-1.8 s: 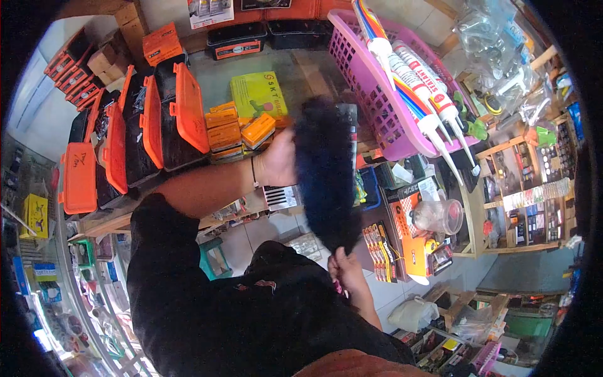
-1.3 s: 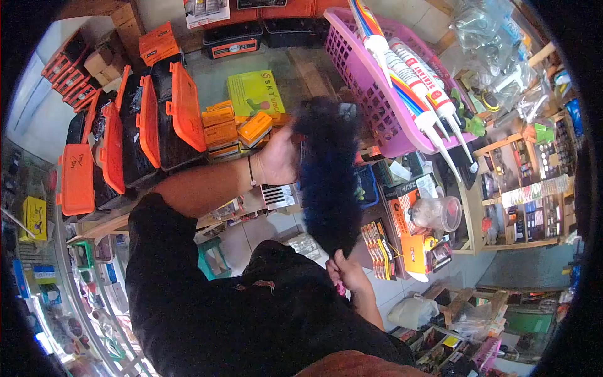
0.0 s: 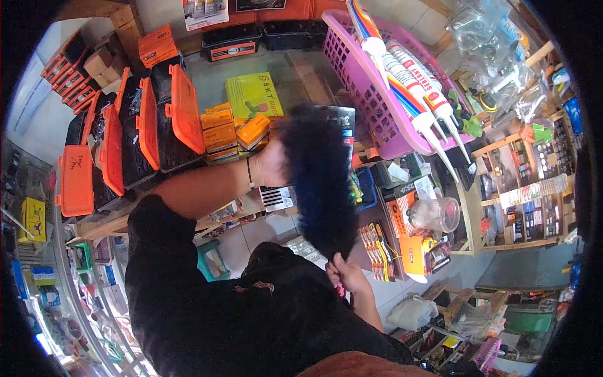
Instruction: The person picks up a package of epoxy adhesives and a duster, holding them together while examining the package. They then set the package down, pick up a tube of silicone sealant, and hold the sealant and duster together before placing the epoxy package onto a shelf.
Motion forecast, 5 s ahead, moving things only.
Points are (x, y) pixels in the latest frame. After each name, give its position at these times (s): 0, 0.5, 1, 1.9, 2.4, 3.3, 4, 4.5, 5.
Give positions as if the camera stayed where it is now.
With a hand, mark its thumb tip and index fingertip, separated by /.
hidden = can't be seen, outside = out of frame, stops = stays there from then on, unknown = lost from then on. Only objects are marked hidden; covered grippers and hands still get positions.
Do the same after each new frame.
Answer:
dark blue feather duster: (321, 188) (348, 180) (311, 189) (343, 184) (312, 190) (344, 192) (336, 185) (356, 184) (316, 192)
left hand: (297, 113)/(338, 135) (302, 114)/(342, 135) (295, 114)/(334, 132) (305, 118)/(339, 137) (302, 119)/(334, 137) (298, 112)/(339, 137) (296, 113)/(336, 134) (301, 114)/(340, 137) (310, 115)/(343, 135)
right hand: (339, 249)/(339, 270) (343, 245)/(341, 267) (333, 249)/(331, 270) (345, 249)/(340, 270) (331, 254)/(330, 276) (345, 254)/(342, 278) (353, 246)/(351, 268) (348, 249)/(344, 269) (341, 251)/(341, 272)

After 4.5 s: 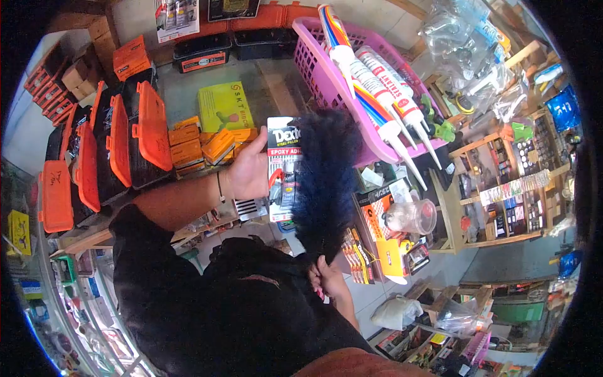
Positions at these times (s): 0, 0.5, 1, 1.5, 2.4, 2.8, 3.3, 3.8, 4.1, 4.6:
Dextone epoxy adhesive package: (293, 169) (297, 166) (293, 166) (297, 166) (297, 163) (295, 162) (300, 160) (295, 167) (291, 192) (281, 203)
dark blue feather duster: (325, 193) (285, 203) (318, 192) (309, 195) (304, 196) (331, 185) (287, 201) (330, 181) (328, 164) (292, 117)
left hand: (265, 127)/(304, 150) (273, 129)/(308, 147) (269, 125)/(310, 142) (268, 122)/(311, 141) (267, 128)/(301, 143) (268, 122)/(306, 141) (268, 122)/(306, 138) (274, 127)/(306, 152) (296, 168)/(304, 186) (296, 189)/(297, 202)
right hand: (318, 258)/(316, 277) (312, 260)/(313, 280) (321, 254)/(320, 275) (322, 255)/(322, 274) (320, 256)/(318, 278) (321, 253)/(320, 271) (319, 256)/(322, 275) (331, 243)/(326, 263) (335, 232)/(334, 232) (329, 188)/(328, 161)

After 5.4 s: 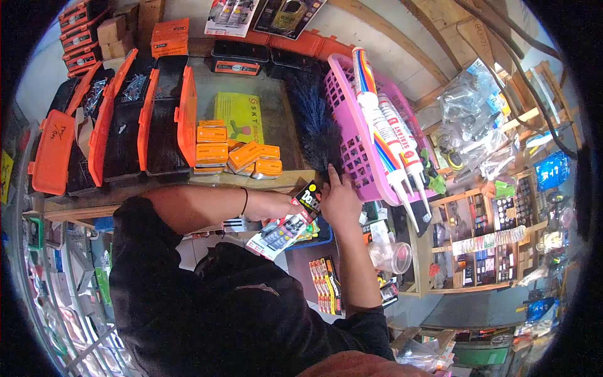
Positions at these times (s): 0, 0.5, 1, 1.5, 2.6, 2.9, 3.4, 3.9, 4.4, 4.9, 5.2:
Dextone epoxy adhesive package: (285, 224) (300, 233) (348, 210) (332, 181) (283, 83) (269, 33) (253, 20) (246, 16) (231, 8) (232, 3) (235, 3)
left hand: (305, 212)/(303, 225) (308, 217)/(312, 229) (315, 176)/(329, 180) (279, 160)/(288, 169) (196, 91)/(199, 43) (193, 40)/(202, 8) (220, 10)/outside (230, 4)/outside (225, 0)/outside outside outside
right hand: (328, 187)/(333, 168) (345, 183)/(349, 173) (354, 196)/(379, 177) (332, 156)/(345, 126) (307, 45)/(306, 21) (284, 0)/outside outside outside outside outside outside

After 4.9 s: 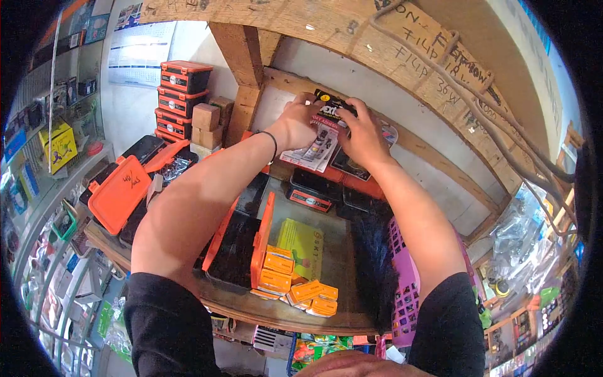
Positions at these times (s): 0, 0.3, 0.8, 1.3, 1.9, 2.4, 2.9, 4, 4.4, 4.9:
left hand: (312, 127)/(321, 104) (315, 123)/(325, 101) (322, 117)/(330, 101) (316, 114)/(319, 98) (316, 137)/(319, 132) (320, 137)/(325, 123) (311, 155)/(315, 133) outside/(413, 358) (458, 328)/(466, 321) (435, 252)/(430, 217)
right hand: (344, 132)/(341, 113) (345, 132)/(343, 109) (330, 143)/(336, 112) (322, 154)/(326, 113) (315, 154)/(321, 113) (305, 154)/(323, 113) (315, 160)/(323, 114) (405, 376)/(411, 356) (468, 351)/(479, 335) (461, 317)/(458, 308)

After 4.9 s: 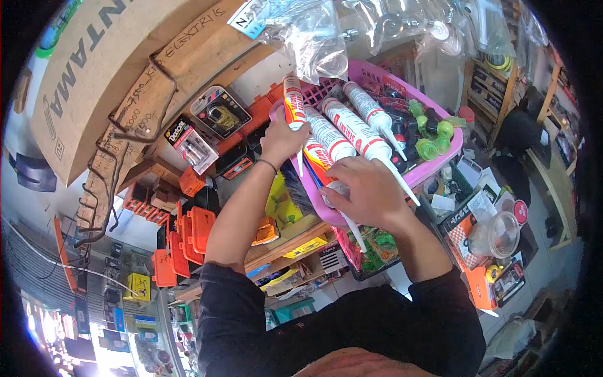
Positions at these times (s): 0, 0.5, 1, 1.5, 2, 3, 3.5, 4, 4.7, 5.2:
dark blue feather duster: (296, 188) (296, 188) (296, 188) (296, 188) (296, 188) (296, 188) (300, 195) (323, 237) (338, 241) (368, 249)
silicone sealant tube with colorful stripes: (294, 107) (284, 111) (293, 195) (256, 288) (281, 296) (272, 299) (277, 301) (279, 301) (267, 262) (293, 201)
left hand: (307, 128)/(279, 108) (291, 123)/(274, 116) (272, 241)/(257, 207) (243, 298)/(238, 284) (264, 306)/(266, 298) (254, 293)/(276, 290) (258, 296)/(279, 292) (261, 295)/(282, 291) (245, 255)/(268, 252) (274, 186)/(295, 191)
right hand: (330, 192)/(337, 176) (337, 188)/(345, 175) (355, 183)/(356, 175) (283, 314)/(255, 306) (307, 317)/(307, 294) (297, 287)/(297, 281) (322, 244)/(330, 238) (334, 296)/(338, 293) (341, 302)/(345, 313) (364, 309)/(362, 318)

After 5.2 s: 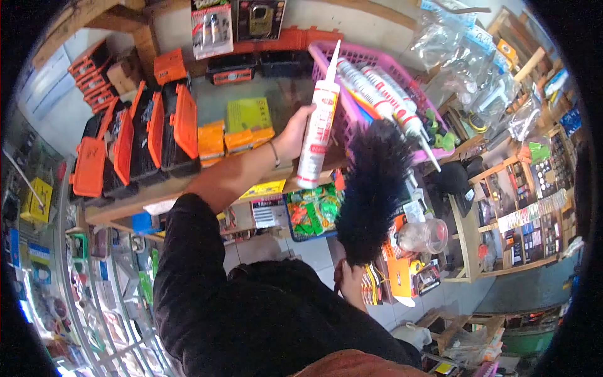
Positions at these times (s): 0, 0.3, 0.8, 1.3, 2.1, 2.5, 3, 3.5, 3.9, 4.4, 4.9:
dark blue feather duster: (372, 198) (346, 190) (314, 171) (322, 160) (331, 166) (309, 164) (318, 160) (303, 164) (331, 165) (285, 175) (324, 160)
silicone sealant tube with colorful stripes: (319, 127) (321, 134) (304, 125) (306, 123) (306, 136) (300, 128) (295, 130) (299, 129) (306, 135) (302, 131) (302, 136)
left hand: (313, 104)/(331, 119) (315, 113)/(332, 120) (293, 116)/(317, 119) (291, 109)/(324, 116) (298, 108)/(328, 117) (291, 111)/(319, 115) (291, 112)/(319, 120) (291, 109)/(323, 118) (291, 102)/(326, 110) (289, 114)/(317, 121) (293, 107)/(323, 111)
right hand: (343, 260)/(338, 270) (342, 263)/(341, 269) (339, 242)/(333, 250) (338, 235)/(330, 241) (335, 239)/(331, 250) (331, 233)/(328, 244) (329, 231)/(325, 244) (329, 234)/(325, 245) (334, 233)/(324, 235) (326, 239)/(318, 247) (333, 232)/(321, 236)

